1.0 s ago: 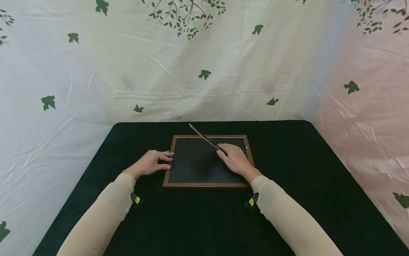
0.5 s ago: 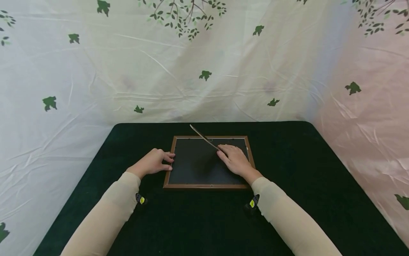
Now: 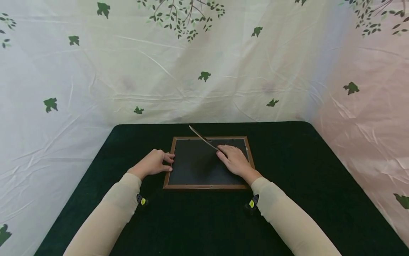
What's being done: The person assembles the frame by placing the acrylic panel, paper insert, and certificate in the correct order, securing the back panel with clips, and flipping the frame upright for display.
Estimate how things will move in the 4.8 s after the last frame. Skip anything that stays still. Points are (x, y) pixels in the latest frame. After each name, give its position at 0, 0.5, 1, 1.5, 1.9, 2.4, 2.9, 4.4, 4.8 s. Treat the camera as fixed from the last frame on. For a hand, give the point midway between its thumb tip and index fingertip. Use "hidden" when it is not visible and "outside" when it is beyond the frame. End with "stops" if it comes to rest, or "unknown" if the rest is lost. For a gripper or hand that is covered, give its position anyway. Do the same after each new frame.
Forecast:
left hand: (174, 166) (174, 167) (187, 178) (188, 178) (188, 180) (188, 180) (188, 178) (178, 147) (178, 149)

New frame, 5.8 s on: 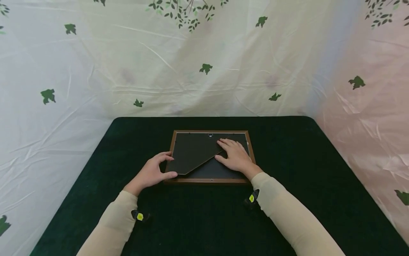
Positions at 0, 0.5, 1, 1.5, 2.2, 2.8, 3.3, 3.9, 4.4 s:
wooden picture frame with certificate: (210, 156) (210, 156) (210, 156) (212, 157) (212, 155) (213, 148) (214, 143) (214, 137) (216, 133)
left hand: (177, 166) (177, 169) (178, 158) (182, 156) (182, 152) (182, 146) unknown

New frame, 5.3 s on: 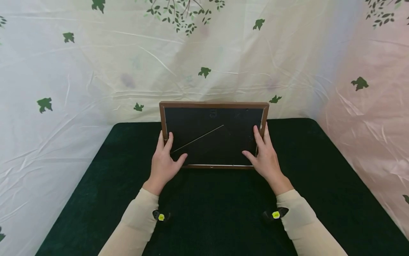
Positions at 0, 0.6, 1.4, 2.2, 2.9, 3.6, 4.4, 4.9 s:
wooden picture frame with certificate: (214, 136) (211, 130) (209, 121) (209, 124) stops
left hand: (180, 143) (178, 140) (178, 130) (178, 133) (178, 136) (191, 138) (192, 143) (190, 148)
right hand: (249, 140) (248, 134) (243, 125) (245, 109) (239, 107) (239, 109) (241, 109) (243, 108)

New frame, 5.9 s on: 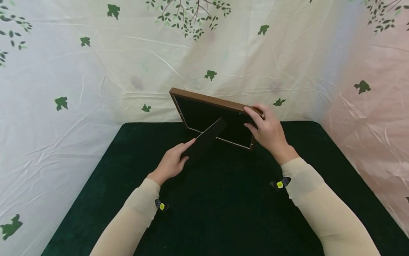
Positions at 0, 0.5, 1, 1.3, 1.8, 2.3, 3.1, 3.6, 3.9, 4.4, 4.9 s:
wooden picture frame with certificate: (215, 121) (218, 126) (215, 128) (215, 129) (216, 129) (216, 128) (212, 131) (213, 133) (215, 137) (219, 138) (219, 139)
left hand: (192, 149) (192, 153) (191, 158) (191, 147) (216, 128) (222, 121) (215, 121) (210, 119) (212, 116) (216, 118) (215, 121)
right hand: (246, 117) (245, 127) (243, 133) (250, 134) (254, 137) (254, 138) (234, 154) (215, 163) (205, 164) (200, 164) (201, 169)

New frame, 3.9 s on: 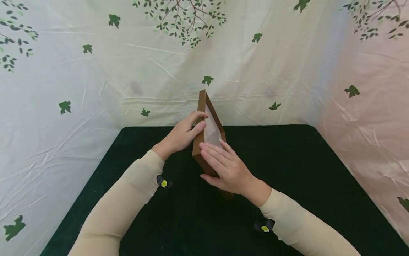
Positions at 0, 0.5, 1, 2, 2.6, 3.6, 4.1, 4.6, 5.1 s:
wooden picture frame with certificate: (210, 139) (214, 140) (215, 141) (214, 144) (208, 147) (198, 143) (197, 142) stops
left hand: (208, 119) (211, 120) (211, 123) (208, 165) (188, 164) (170, 144) (185, 165) (185, 164) (178, 153)
right hand: (201, 165) (196, 164) (197, 170) (214, 118) (212, 114) (220, 118) (220, 122) (218, 125) (220, 127)

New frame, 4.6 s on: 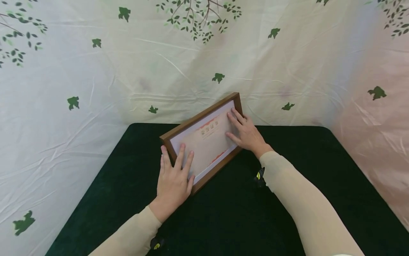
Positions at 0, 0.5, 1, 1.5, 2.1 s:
wooden picture frame with certificate: (206, 142) (206, 140) (212, 142) (215, 142) (217, 144)
left hand: (194, 165) (187, 154) (188, 145) (188, 143) (187, 150)
right hand: (229, 124) (230, 128) (238, 136) (240, 145) (247, 154)

